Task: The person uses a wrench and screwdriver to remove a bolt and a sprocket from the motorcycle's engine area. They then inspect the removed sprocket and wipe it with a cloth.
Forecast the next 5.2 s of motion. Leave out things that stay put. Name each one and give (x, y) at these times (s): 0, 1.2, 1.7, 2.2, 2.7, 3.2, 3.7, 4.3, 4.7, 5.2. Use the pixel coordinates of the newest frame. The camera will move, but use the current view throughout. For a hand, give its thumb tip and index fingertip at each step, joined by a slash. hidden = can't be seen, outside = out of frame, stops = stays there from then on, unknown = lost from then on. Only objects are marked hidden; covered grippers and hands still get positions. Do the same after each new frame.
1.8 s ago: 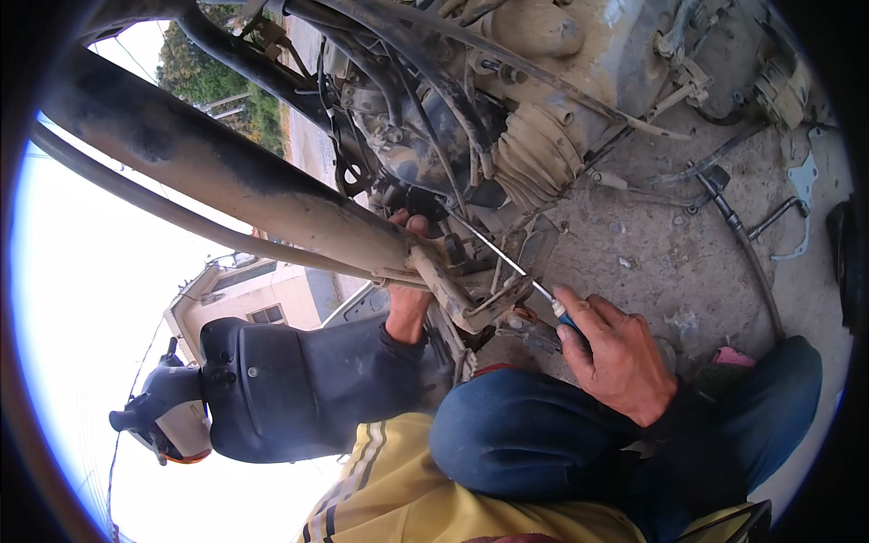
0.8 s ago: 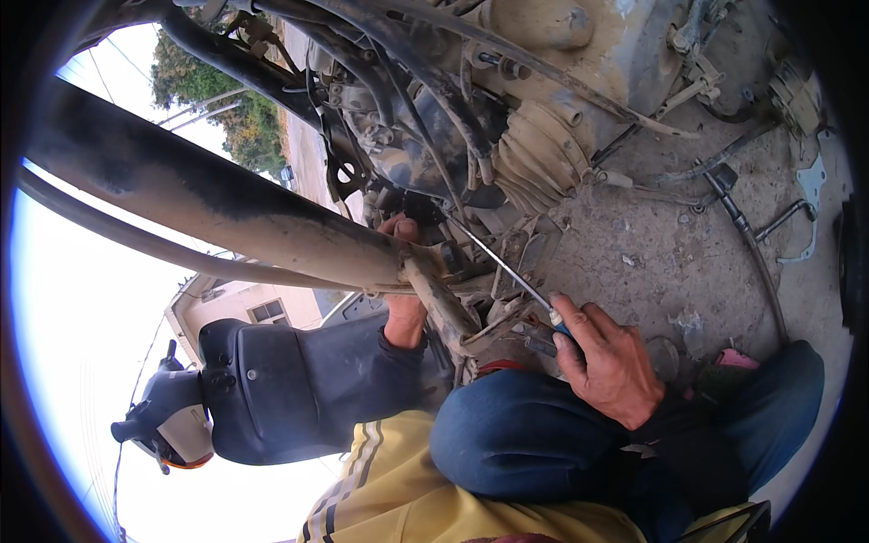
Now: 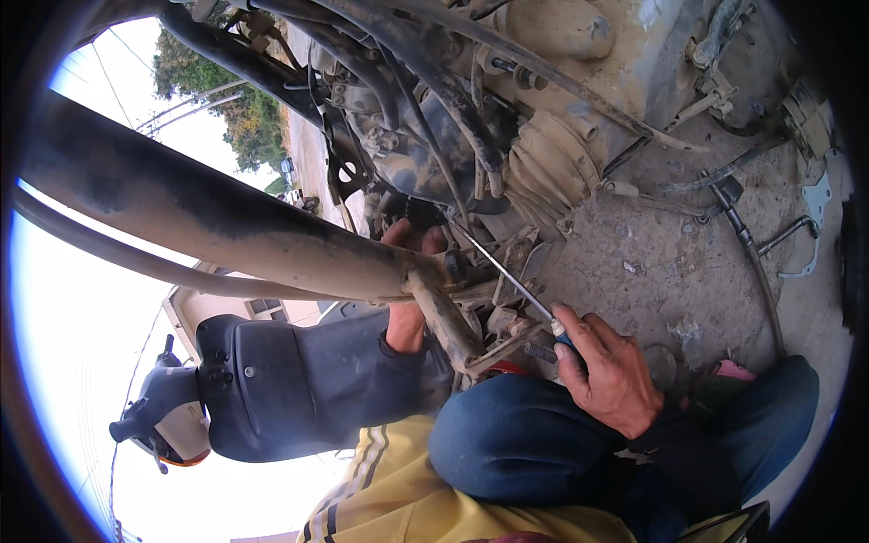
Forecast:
left hand: (436, 236)/(405, 224) (442, 232)/(413, 226) (423, 231)/(403, 224) (408, 233)/(402, 226) (409, 237)/(397, 226) (405, 238)/(399, 225) (405, 230)/(393, 221) (428, 235)/(399, 222) (436, 232)/(402, 218) (431, 241)/(399, 219)
right hand: (563, 351)/(560, 304) (567, 353)/(562, 311) (569, 350)/(564, 307) (566, 353)/(565, 303) (572, 359)/(568, 307) (576, 352)/(572, 301) (578, 349)/(575, 297) (577, 348)/(575, 298) (585, 359)/(579, 305) (570, 349)/(562, 301)

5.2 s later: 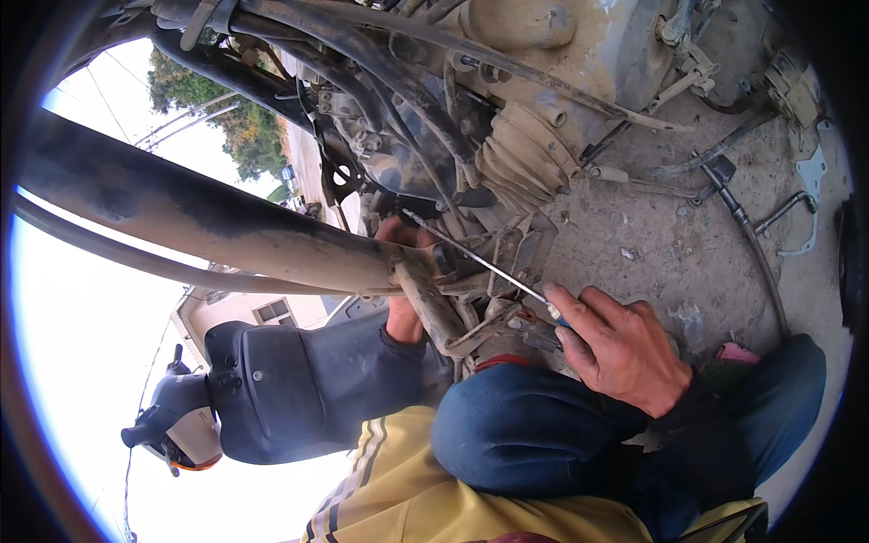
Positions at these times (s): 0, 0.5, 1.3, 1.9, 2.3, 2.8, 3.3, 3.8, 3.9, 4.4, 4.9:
blue-handled screwdriver: (519, 284) (521, 282) (517, 287) (508, 285) (509, 275) (505, 282) (501, 285) (489, 285) (490, 291) (532, 289) (532, 289)
left hand: (426, 237)/(394, 217) (428, 239)/(393, 218) (427, 236)/(393, 216) (423, 228)/(389, 216) (416, 247)/(395, 217) (431, 227)/(396, 215) (430, 235)/(398, 216) (417, 242)/(396, 215) (403, 249)/(395, 217) (425, 228)/(394, 218) (434, 232)/(398, 220)
right hand: (565, 336)/(554, 288) (574, 332)/(562, 283) (565, 339)/(554, 289) (556, 342)/(541, 298) (561, 332)/(546, 285) (552, 343)/(540, 296) (552, 339)/(537, 295) (538, 339)/(524, 294) (537, 343)/(525, 298) (574, 342)/(571, 307) (578, 345)/(573, 308)

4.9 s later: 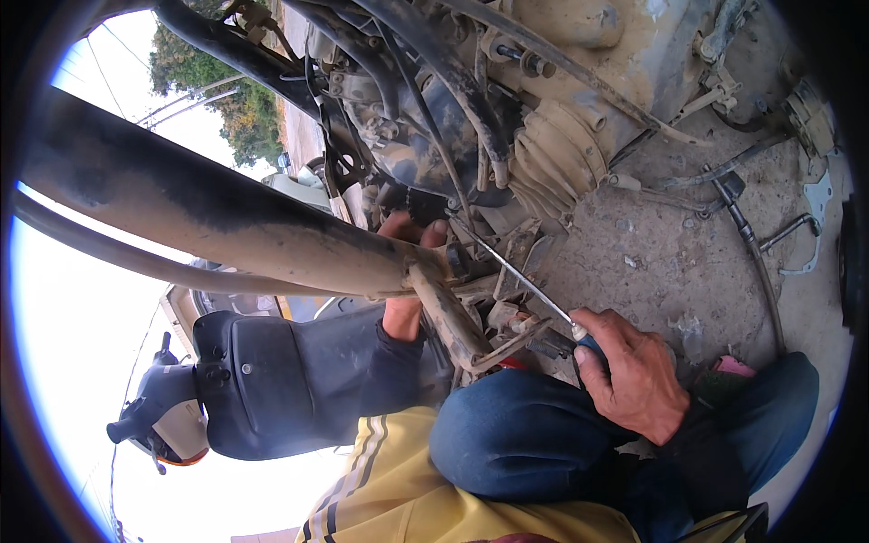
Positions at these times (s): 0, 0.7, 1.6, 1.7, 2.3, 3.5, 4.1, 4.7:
blue-handled screwdriver: (540, 295) (555, 286) (554, 280) (553, 280) (568, 284) (537, 303) (546, 306) (539, 293)
left hand: (439, 229)/(402, 214) (439, 229)/(403, 214) (412, 225)/(412, 217) (413, 227)/(409, 218) (428, 223)/(409, 210) (424, 219)/(402, 208) (430, 222)/(409, 211) (432, 221)/(409, 208)
right hand: (584, 353)/(581, 315) (609, 337)/(589, 288) (605, 336)/(596, 290) (601, 334)/(595, 290) (610, 347)/(596, 293) (584, 381)/(562, 314) (596, 375)/(571, 315) (581, 363)/(559, 298)

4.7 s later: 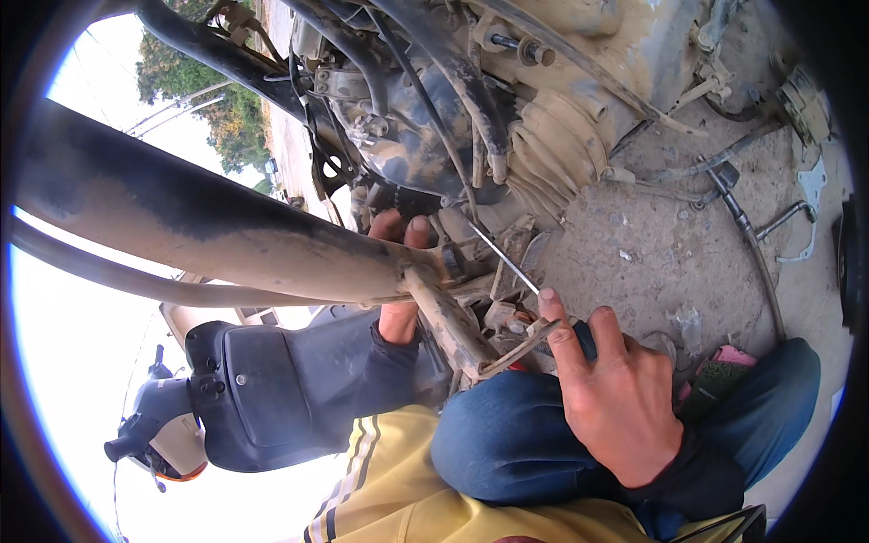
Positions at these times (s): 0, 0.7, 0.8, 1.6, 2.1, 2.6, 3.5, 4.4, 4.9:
blue-handled screwdriver: (538, 292) (533, 325) (539, 318) (637, 224) (649, 228) stops
dark metal sprocket: (414, 206) (418, 207) (415, 210) (418, 211) (417, 210) (419, 210) (414, 213) (419, 222) (384, 259)
left hand: (423, 222)/(399, 209) (427, 227)/(400, 216) (426, 228)/(401, 218) (423, 231)/(397, 220) (411, 227)/(393, 218) (421, 229)/(399, 217) (415, 237)/(396, 219) (409, 239)/(402, 223) (395, 252)/(391, 244)
right hand: (583, 361)/(557, 296) (578, 398)/(575, 338) (580, 393)/(579, 335) (663, 255)/(667, 244) (529, 239)/(516, 235) (511, 290)/(484, 244) (481, 284)/(455, 206) (483, 284)/(462, 218) (518, 295)/(488, 214)

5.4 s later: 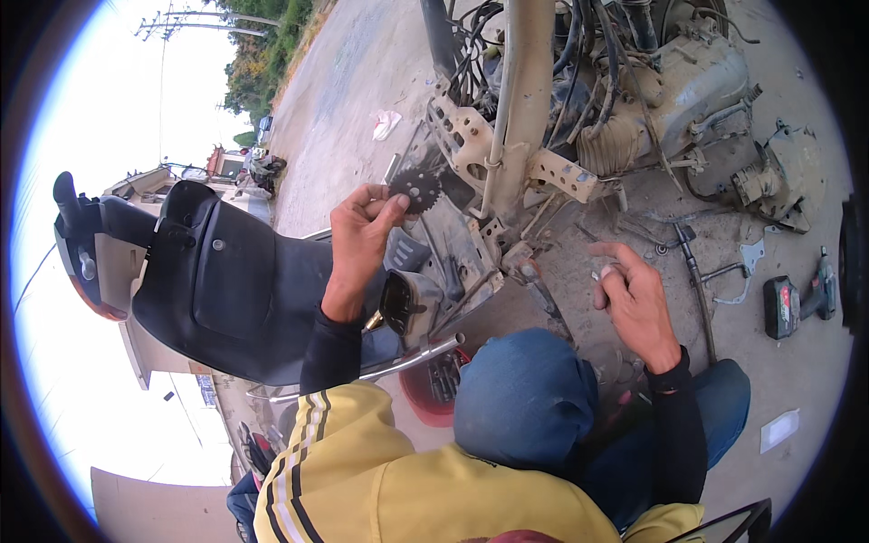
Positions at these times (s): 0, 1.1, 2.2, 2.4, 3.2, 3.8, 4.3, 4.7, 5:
dark metal sprocket: (415, 190) (730, 162) hidden hidden hidden hidden hidden hidden hidden
left hand: (402, 198)/(398, 196) (709, 142)/(699, 145) unknown
right hand: (610, 272)/(593, 253) (793, 189)/(782, 229) unknown

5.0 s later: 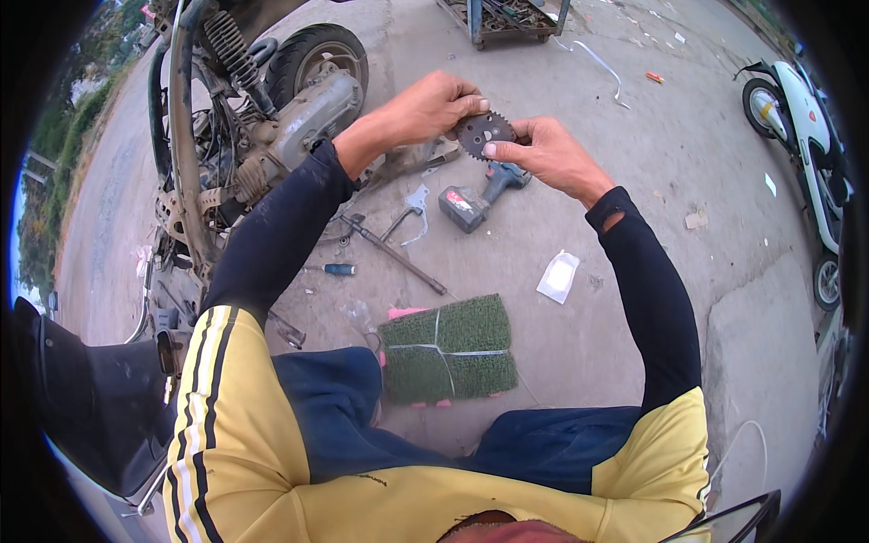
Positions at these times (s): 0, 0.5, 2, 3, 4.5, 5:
right hand: (490, 142)/(500, 158) (499, 155)/(502, 172) (492, 165)/(495, 176) (495, 158)/(500, 173) (491, 169)/(497, 179) (485, 166)/(493, 181)

